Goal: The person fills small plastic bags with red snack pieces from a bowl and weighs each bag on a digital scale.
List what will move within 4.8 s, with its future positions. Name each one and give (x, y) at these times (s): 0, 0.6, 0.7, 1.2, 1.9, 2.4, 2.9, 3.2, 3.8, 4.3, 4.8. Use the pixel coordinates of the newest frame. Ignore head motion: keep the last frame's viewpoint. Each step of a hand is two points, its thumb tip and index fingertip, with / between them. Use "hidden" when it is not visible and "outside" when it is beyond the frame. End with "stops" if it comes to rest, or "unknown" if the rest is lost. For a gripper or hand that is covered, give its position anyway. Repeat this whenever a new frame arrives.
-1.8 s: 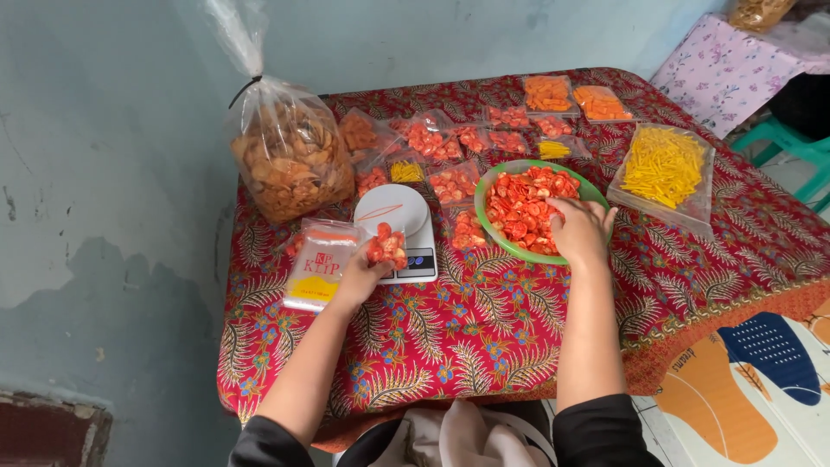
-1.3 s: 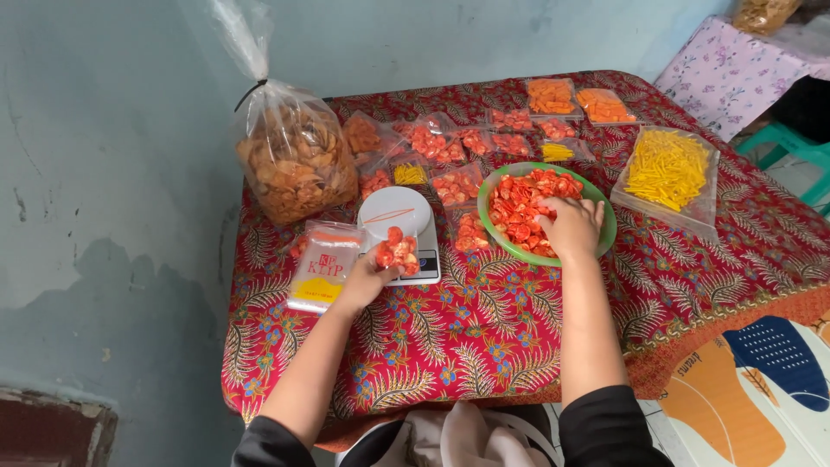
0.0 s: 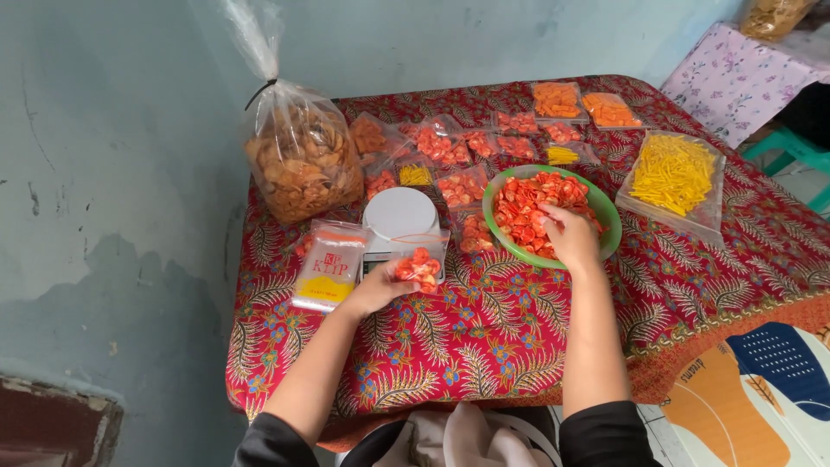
small clear zip bag of red snacks: (419, 265) (424, 274) (423, 274) (421, 273) (418, 269) (381, 233) (368, 232) (368, 233) (385, 239) (370, 230) (361, 222)
pinch of red snack pieces: (541, 218) (474, 226) (457, 238) hidden hidden hidden hidden hidden hidden hidden hidden
left hand: (418, 290)/(420, 267) (421, 295)/(425, 273) (421, 294)/(425, 274) (419, 293)/(426, 275) (418, 293)/(424, 273) (390, 251)/(384, 231) (366, 236)/(370, 227) (365, 238)/(365, 230) (385, 244)/(386, 235) (382, 249)/(369, 228) (367, 242)/(361, 221)
right hand: (542, 225)/(540, 212) (485, 231)/(484, 223) (466, 240)/(465, 231) (434, 246)/(431, 240) (426, 243)/(418, 241) (415, 247)/(415, 208) (410, 263)/(414, 215) (411, 261)/(430, 207) (411, 262)/(431, 207) (427, 231)/(429, 214) (437, 224)/(438, 212)

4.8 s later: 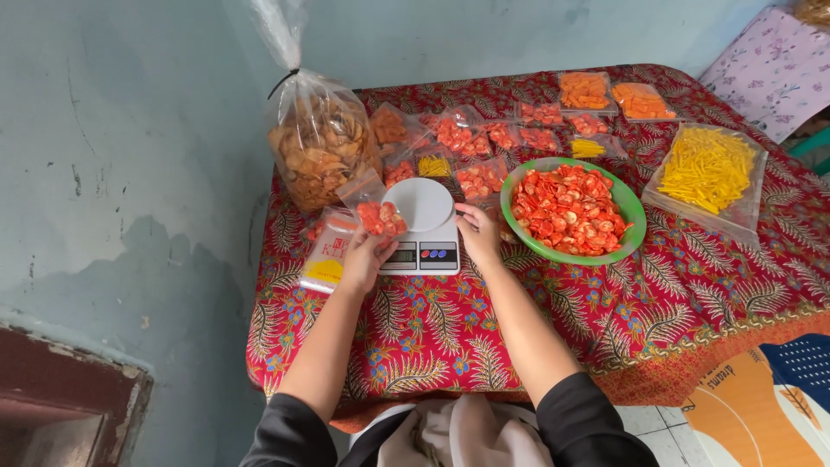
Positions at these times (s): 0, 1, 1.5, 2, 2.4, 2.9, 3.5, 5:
small clear zip bag of red snacks: (377, 214) (383, 180) (416, 203) (416, 203) (416, 203) (417, 208) (415, 207) (422, 217)
left hand: (384, 234)/(378, 213) (378, 204)/(374, 180) (401, 224)/(395, 197) (392, 215)/(373, 183) (402, 223)/(376, 187) (411, 230)/(400, 202) (390, 218)/(372, 191) (430, 247)/(424, 221)
right hand: (454, 218)/(456, 205) (447, 213)/(448, 201) (451, 218)/(457, 201) (468, 204)/(470, 200) (480, 198)/(471, 200) (468, 202)/(448, 214) (468, 202)/(451, 212) (440, 234)/(444, 215)

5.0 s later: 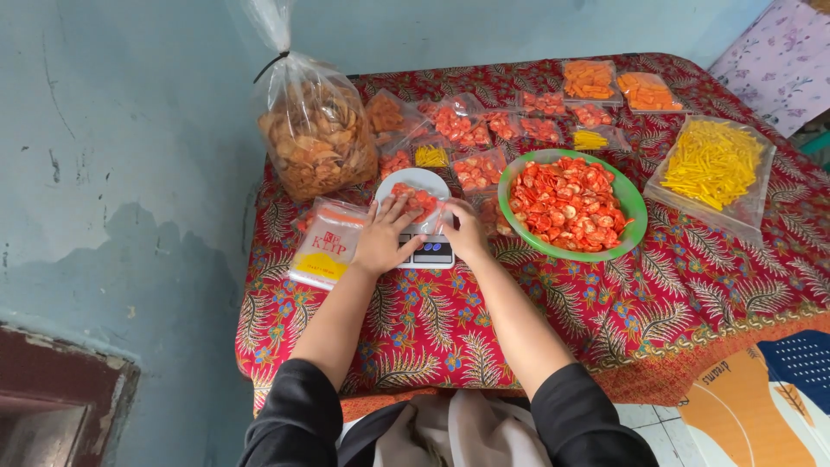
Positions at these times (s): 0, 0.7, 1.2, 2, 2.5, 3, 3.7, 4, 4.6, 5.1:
left hand: (425, 238)/(420, 210) (402, 216)/(396, 188) (386, 206)/(374, 179) (384, 206)/(367, 179) (384, 205)/(368, 179) (386, 206)/(368, 180) (406, 226)/(399, 200) (393, 217)/(384, 188) (372, 204)/(366, 185) (373, 205)/(367, 187)
right hand: (436, 224)/(440, 205) (447, 218)/(447, 204) (459, 205)/(467, 192) (452, 207)/(453, 197) (539, 192)/(536, 186) (564, 220)/(568, 216) (448, 200)/(449, 193) (445, 194)/(451, 185) (454, 200)/(458, 195) (448, 204)/(453, 199)

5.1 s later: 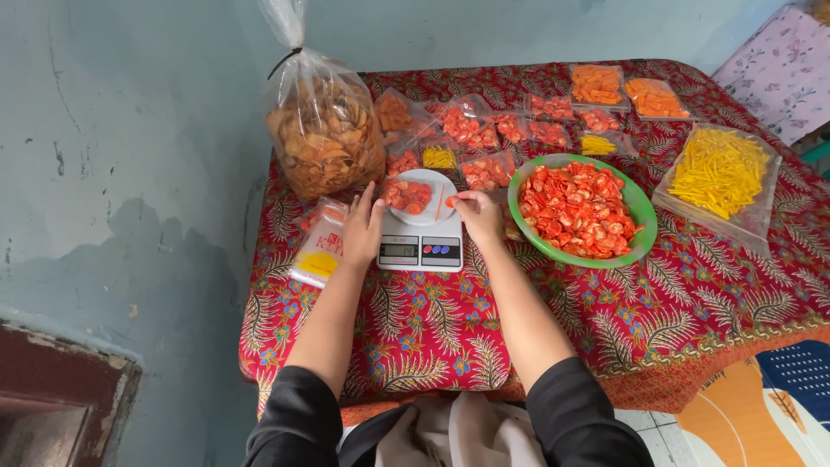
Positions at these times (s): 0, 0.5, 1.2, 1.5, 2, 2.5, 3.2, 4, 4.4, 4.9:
left hand: (380, 200)/(373, 182) (383, 201)/(379, 185) (383, 200)/(380, 184) (382, 201)/(380, 186) (391, 204)/(387, 188) (393, 205)/(393, 192) (393, 207)/(396, 194) (393, 206)/(392, 191) (392, 206)/(389, 189) (389, 205)/(377, 181)
right hand: (454, 201)/(459, 196) (442, 210)/(442, 203) (453, 204)/(449, 196) (456, 203)/(452, 197) (455, 203)/(452, 197) (455, 203)/(452, 196) (447, 206)/(447, 197) (452, 202)/(450, 197) (453, 201)/(455, 192) (471, 190)/(487, 178)

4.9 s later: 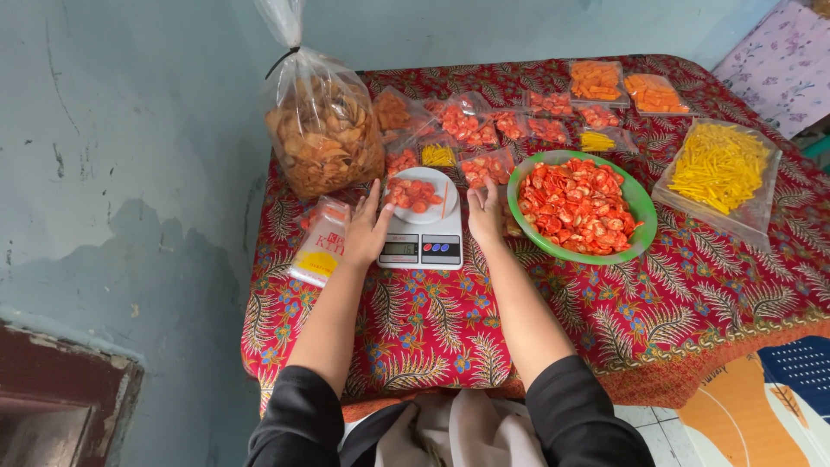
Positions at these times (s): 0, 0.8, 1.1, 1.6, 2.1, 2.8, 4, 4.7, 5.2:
small clear zip bag of red snacks: (416, 196) (416, 196) (416, 196) (416, 196) (416, 196) (416, 191) (425, 209) stops
left hand: (390, 205)/(377, 180) (390, 199)/(349, 176) (389, 199)/(350, 175) (385, 197)/(346, 176) (407, 213)/(384, 176) (416, 226)/(414, 196) (411, 213)/(413, 205) stops
right hand: (471, 190)/(488, 178) (478, 180)/(505, 171) (471, 180)/(499, 170) (427, 251)/(447, 181) (425, 249)/(461, 182) (444, 216)/(435, 204) (459, 193)/(463, 188) (458, 198)/(462, 193) (456, 199)/(458, 192)

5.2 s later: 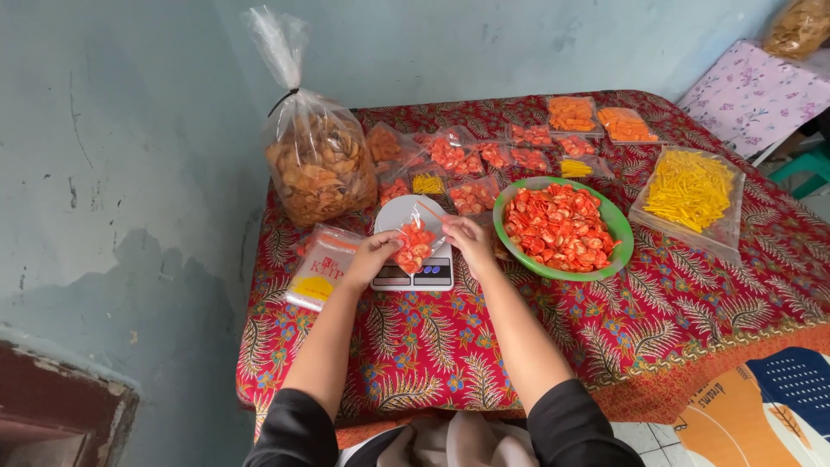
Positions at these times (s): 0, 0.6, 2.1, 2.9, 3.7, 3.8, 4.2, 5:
small clear zip bag of red snacks: (416, 241) (419, 245) (421, 258) (403, 229) (464, 202) (463, 199) (453, 157) (449, 157)
pack of empty zip bags with yellow label: (322, 270) (322, 270) (322, 270) (322, 270) (333, 270) (331, 268) (332, 267) (318, 252)
left hand: (403, 245)/(406, 235) (406, 250)/(409, 239) (411, 256)/(411, 247) (384, 225)/(387, 220) (355, 247)/(315, 215) (359, 255)/(318, 217) (365, 260)/(323, 217) (350, 260)/(321, 200)
right hand: (444, 227)/(446, 220) (443, 225)/(446, 218) (440, 226)/(443, 221) (441, 222)/(440, 217) (468, 205)/(475, 209) (468, 198)/(476, 203) (453, 165)/(472, 168) (421, 214)/(424, 202)

